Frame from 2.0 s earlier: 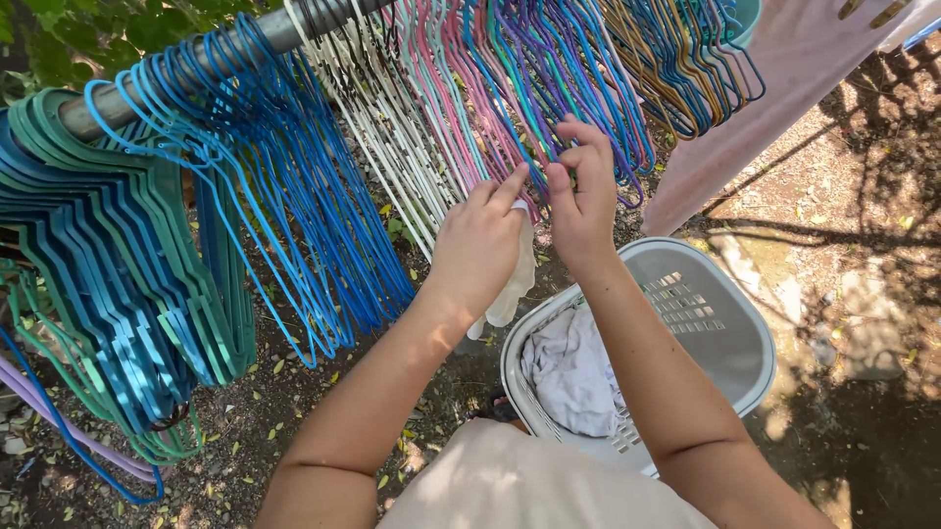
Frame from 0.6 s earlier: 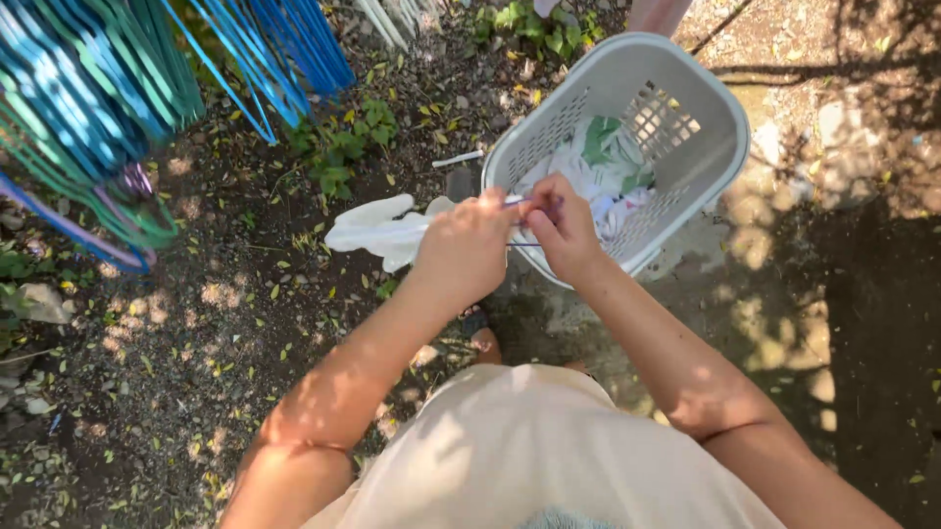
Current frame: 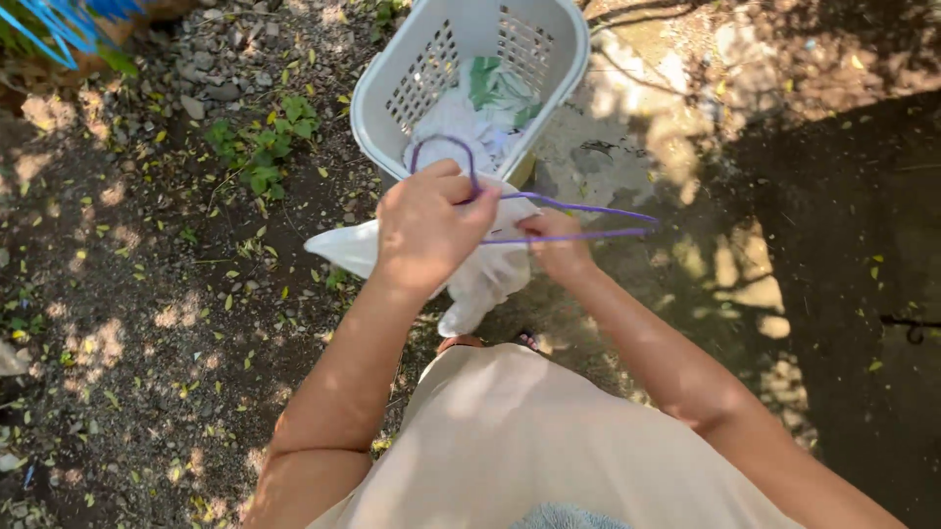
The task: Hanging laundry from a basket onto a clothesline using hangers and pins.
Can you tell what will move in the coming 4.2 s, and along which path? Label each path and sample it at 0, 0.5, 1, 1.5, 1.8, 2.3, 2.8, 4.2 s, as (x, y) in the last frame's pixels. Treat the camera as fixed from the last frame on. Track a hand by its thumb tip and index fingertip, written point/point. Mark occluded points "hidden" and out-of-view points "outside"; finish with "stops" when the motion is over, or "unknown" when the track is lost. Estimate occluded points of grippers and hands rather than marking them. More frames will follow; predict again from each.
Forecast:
small white shirt: (463, 264) (582, 236) (616, 253) (632, 237) (659, 222) (714, 152) (777, 54) outside
purple wire hanger: (507, 206) (560, 193) (592, 204) (695, 181) (685, 154) (733, 84) (804, 2) outside
left hand: (494, 192)/(477, 201) (537, 183)/(535, 182) (570, 196)/(564, 193) (503, 176)/(494, 173) (567, 147)/(556, 142) (609, 77)/(598, 70) outside outside
right hand: (523, 235)/(515, 225) (700, 223)/(739, 194) (696, 229)/(709, 220) (785, 212)/(776, 220) (775, 207)/(789, 194) (870, 171)/(885, 147) (859, 64)/(841, 80) outside

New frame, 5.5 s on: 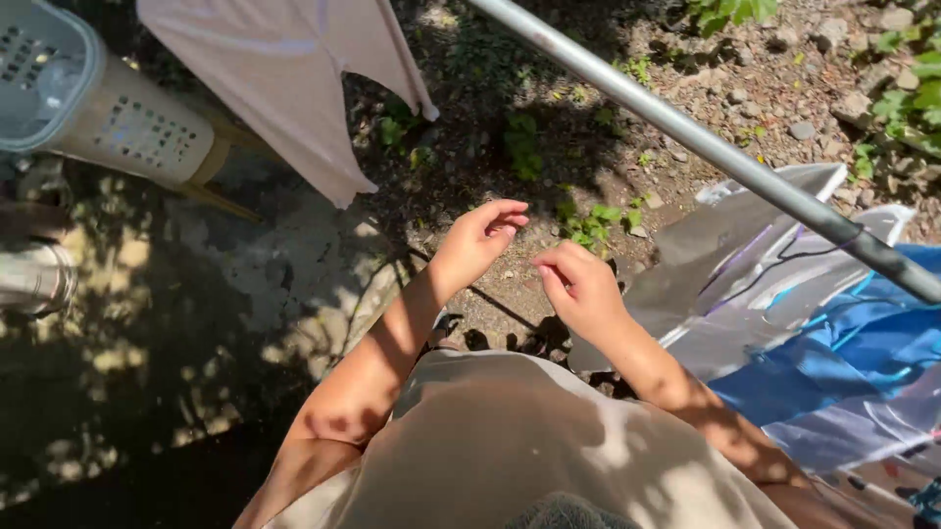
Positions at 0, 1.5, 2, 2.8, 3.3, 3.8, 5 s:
green and white striped towel: (383, 179) (383, 179) (410, 213) (368, 178) (369, 136) (436, 227) (466, 180)
left hand: (508, 235)/(519, 211) (139, 79)/(152, 67) (194, 83)/(218, 88) (199, 61)/(227, 54) (136, 12)/outside (211, 120)/(249, 104) (261, 52)/(303, 43)
right hand: (542, 273)/(537, 266) (239, 91)/(243, 95) (275, 144)/(282, 146) (196, 15)/(205, 21) outside (230, 124)/(276, 120) (378, 181)/(381, 164)

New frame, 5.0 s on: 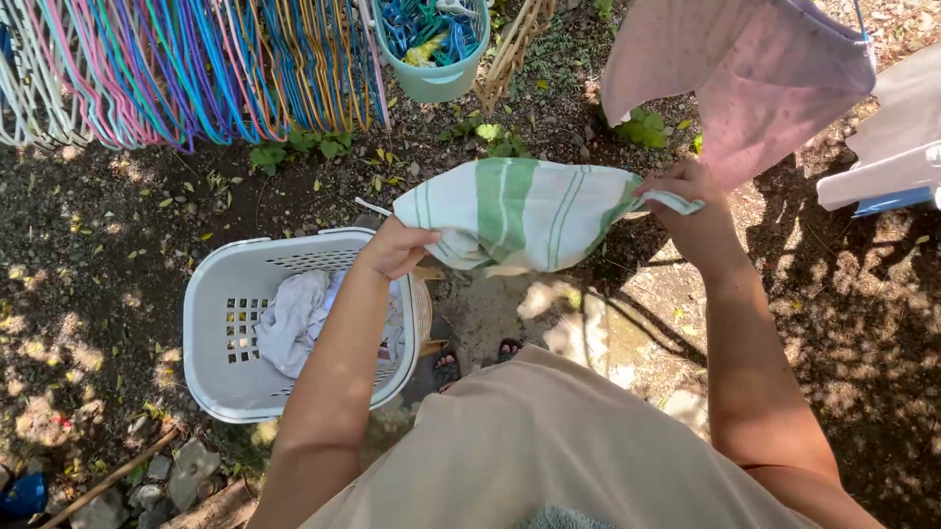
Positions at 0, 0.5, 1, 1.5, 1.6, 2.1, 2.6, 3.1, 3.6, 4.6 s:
green and white striped towel: (526, 216) (505, 248) (458, 257) (509, 238) (505, 240) (503, 260) (489, 267) (515, 288) (530, 260) (546, 243)
left hand: (436, 231)/(446, 201) (457, 246)/(452, 209) (406, 188)/(414, 182) (491, 237)/(500, 245) (486, 221)/(497, 226) (510, 249)/(508, 243) (504, 227)/(506, 211) (496, 246)/(500, 217) (409, 243)/(413, 235) (539, 257)/(543, 230)
right hand: (644, 205)/(637, 190) (567, 205)/(555, 217) (532, 279)/(534, 267) (524, 209)/(512, 204) (536, 222)/(530, 212) (561, 218)/(549, 203) (489, 208)/(506, 202) (504, 238)/(515, 234) (630, 224)/(627, 223) (555, 235)/(548, 236)

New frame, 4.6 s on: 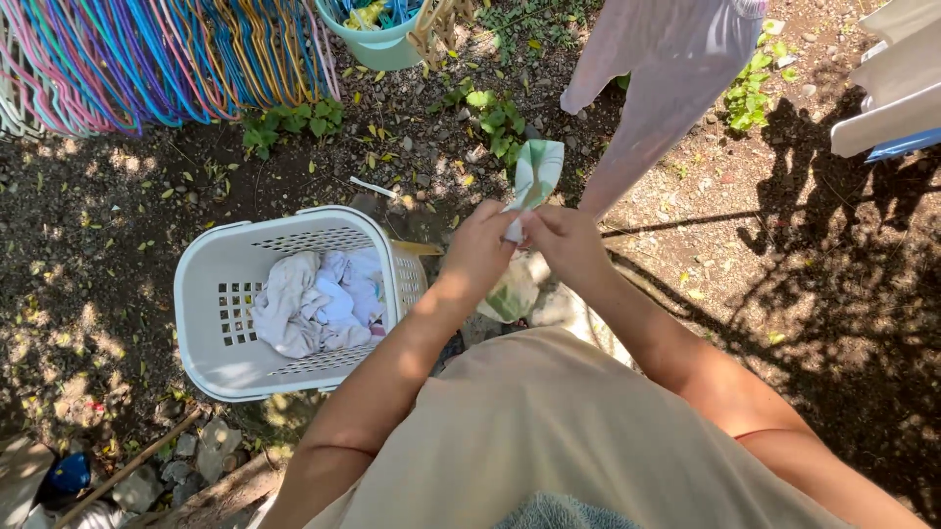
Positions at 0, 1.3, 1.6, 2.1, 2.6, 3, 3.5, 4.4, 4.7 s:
green and white striped towel: (525, 228) (513, 213) (515, 202) (514, 160) (561, 117) (568, 96) (574, 87) (561, 109) (577, 97)
tan plastic clip hanger: (438, 26) (438, 26) (438, 26) (438, 26) (438, 26) (438, 26) outside outside outside
left hand: (517, 243)/(520, 215) (434, 208)/(443, 200) (450, 204)/(445, 192) (446, 172)/(448, 144) (534, 116)/(516, 101) (573, 66)/(563, 71) (570, 43)/(543, 16) (556, 54)/(554, 40) (575, 40)/(569, 32)
right hand: (533, 219)/(526, 220) (607, 186)/(600, 172) (601, 172)/(593, 154) (600, 124)/(602, 112) (593, 56)/(587, 52) outside outside outside outside

